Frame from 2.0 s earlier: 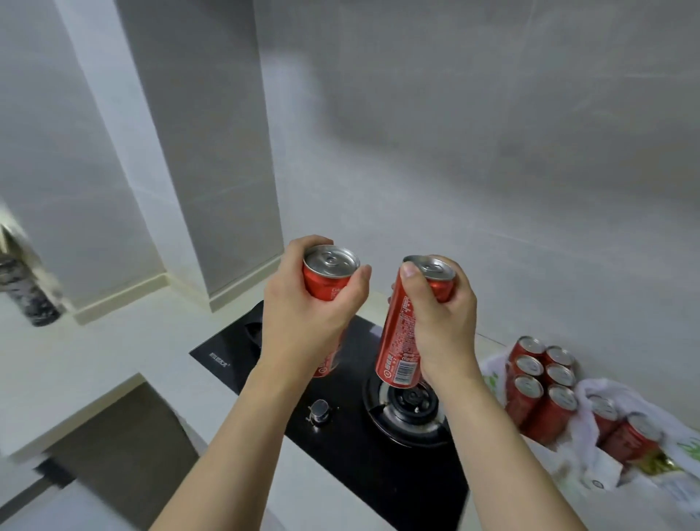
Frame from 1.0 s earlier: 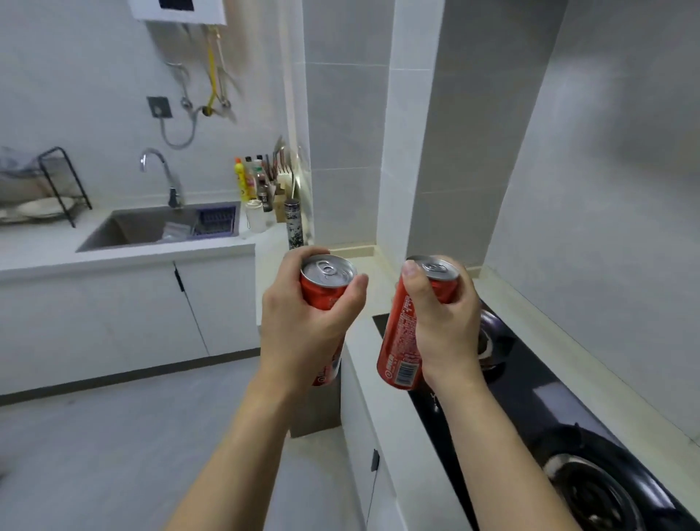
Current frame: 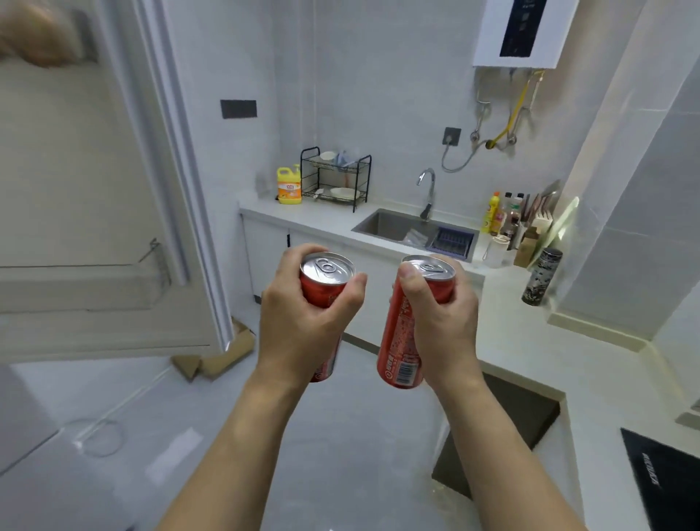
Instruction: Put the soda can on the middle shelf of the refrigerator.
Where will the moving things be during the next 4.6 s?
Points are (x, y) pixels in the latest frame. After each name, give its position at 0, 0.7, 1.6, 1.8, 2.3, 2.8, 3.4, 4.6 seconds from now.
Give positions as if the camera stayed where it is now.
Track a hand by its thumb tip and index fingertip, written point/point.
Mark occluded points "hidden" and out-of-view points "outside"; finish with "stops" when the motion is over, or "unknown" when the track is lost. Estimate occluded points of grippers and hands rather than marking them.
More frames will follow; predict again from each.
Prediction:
red soda can: (325, 312) outside hidden hidden hidden hidden outside outside
red soda can: (412, 321) (7, 454) hidden hidden outside outside outside outside
left hand: (366, 276)/(333, 253) outside unknown
right hand: (403, 271)/(410, 262) outside/(25, 333) unknown

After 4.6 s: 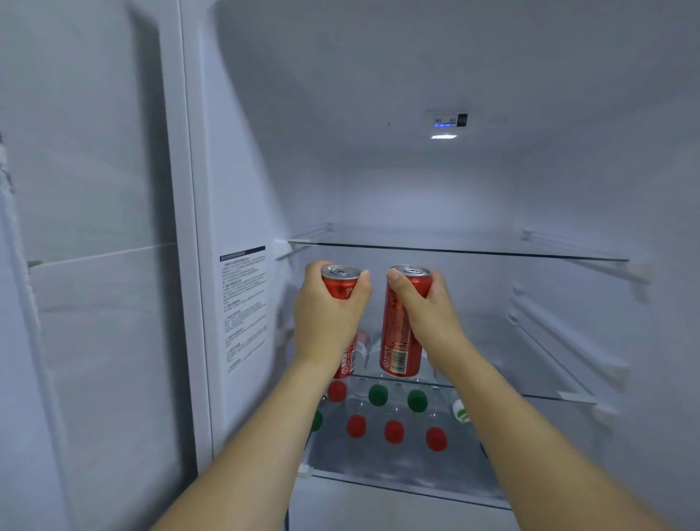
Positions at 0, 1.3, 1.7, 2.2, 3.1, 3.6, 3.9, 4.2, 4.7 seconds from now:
red soda can: (340, 317) (347, 282) (351, 279) stops
red soda can: (405, 321) (391, 283) (391, 282) (383, 279) (376, 276) stops
left hand: (365, 272)/(341, 270) (365, 248)/(343, 245) (368, 256)/(349, 250) (358, 271)/(333, 246) (358, 270)/(333, 247) (356, 270)/(334, 252) (360, 290)/(346, 275) (366, 312)/(354, 280) (365, 369)/(356, 329)
right hand: (392, 268)/(404, 269) (386, 255)/(394, 256) (383, 258)/(392, 253) (382, 272)/(397, 257) (374, 278)/(385, 254) (398, 284)/(410, 273) (403, 310)/(414, 295) (417, 337)/(430, 315) (421, 399)/(435, 362)

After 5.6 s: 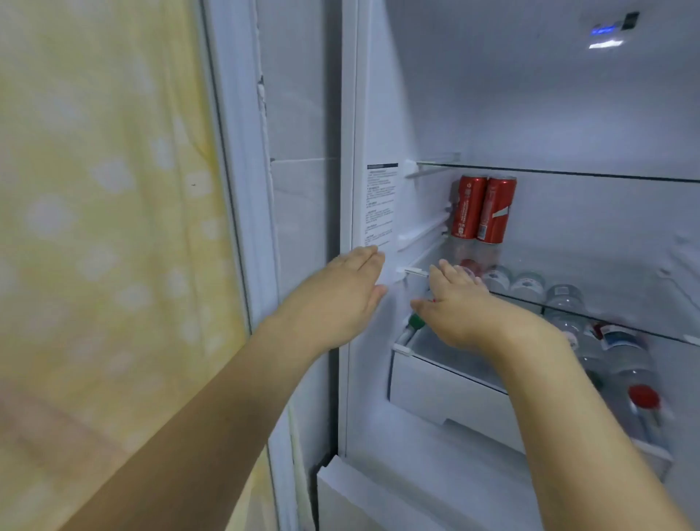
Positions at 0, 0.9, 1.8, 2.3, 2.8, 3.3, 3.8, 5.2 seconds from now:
left hand: (382, 282)/(378, 242) outside unknown
right hand: (414, 293)/(430, 260) (16, 469)/(83, 358) unknown

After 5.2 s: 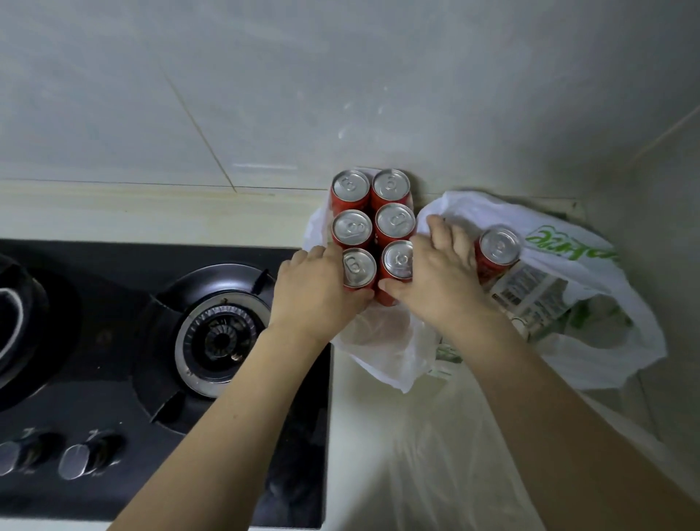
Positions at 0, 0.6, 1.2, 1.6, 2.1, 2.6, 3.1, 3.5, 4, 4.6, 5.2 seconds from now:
red soda can: (396, 272) (407, 260) hidden hidden hidden hidden hidden hidden hidden hidden hidden
left hand: (374, 288)/(338, 264) (368, 305)/(337, 279) unknown
right hand: (379, 279)/(412, 238) (384, 265)/(420, 228) unknown

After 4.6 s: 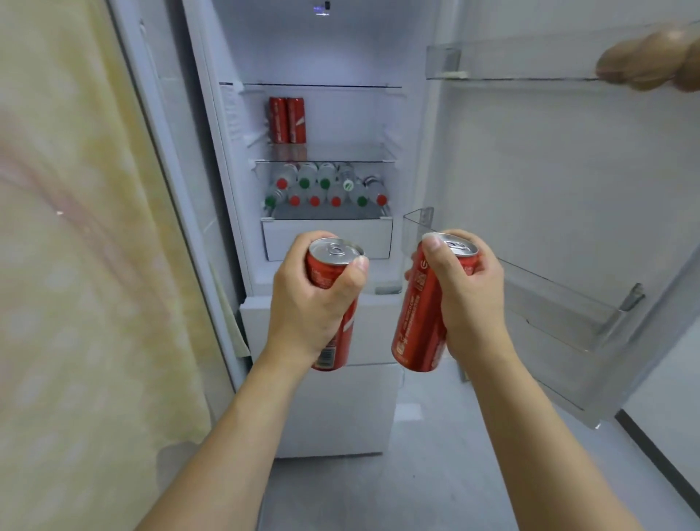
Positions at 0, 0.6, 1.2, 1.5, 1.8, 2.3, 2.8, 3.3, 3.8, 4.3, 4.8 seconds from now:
red soda can: (332, 303) (346, 232) (303, 183) (300, 162) (301, 141) (297, 116) (303, 124) (312, 123) stops
red soda can: (431, 303) (412, 215) (348, 171) (338, 151) (336, 133) (327, 117) (329, 120) (331, 120) (334, 120) (330, 122) (327, 119)
left hand: (364, 258)/(347, 250) (362, 199)/(344, 195) (316, 158)/(306, 157) (311, 137)/(301, 137) (307, 115)/(298, 114) (305, 92)/(289, 91) (311, 103)/(296, 97) (320, 109)/(304, 99) (321, 115)/(300, 100) (315, 130)/(308, 118) (314, 133)/(314, 128)
right hand: (423, 238)/(429, 238) (399, 178)/(400, 181) (342, 145)/(347, 147) (331, 127)/(338, 130) (330, 102)/(335, 109) (322, 91)/(330, 96) (325, 98)/(335, 100) (327, 100)/(336, 101) (330, 109)/(340, 109) (333, 118)/(340, 112) (331, 123)/(338, 123)

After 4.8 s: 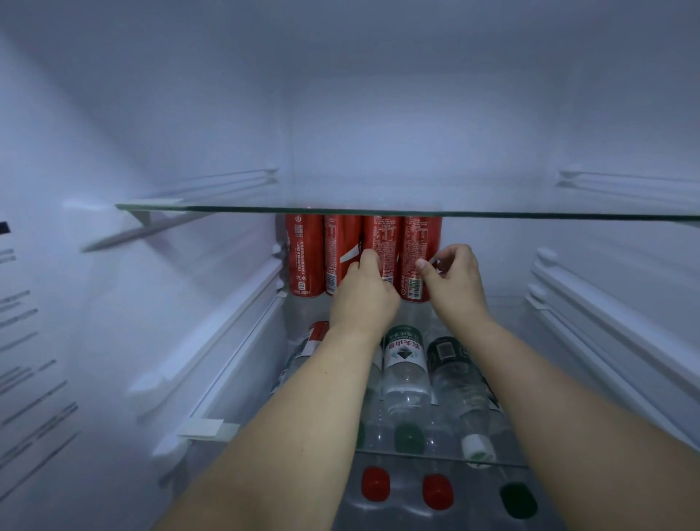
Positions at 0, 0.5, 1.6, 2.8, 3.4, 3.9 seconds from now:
red soda can: (382, 255) (382, 253) (411, 300) (411, 300) hidden hidden
red soda can: (420, 257) (420, 254) (467, 297) (467, 297) hidden hidden
left hand: (380, 278)/(381, 267) (385, 276)/(380, 265) (356, 468)/(320, 375) unknown
right hand: (421, 257)/(437, 256) (421, 256)/(439, 253) (474, 509)/(486, 410) unknown

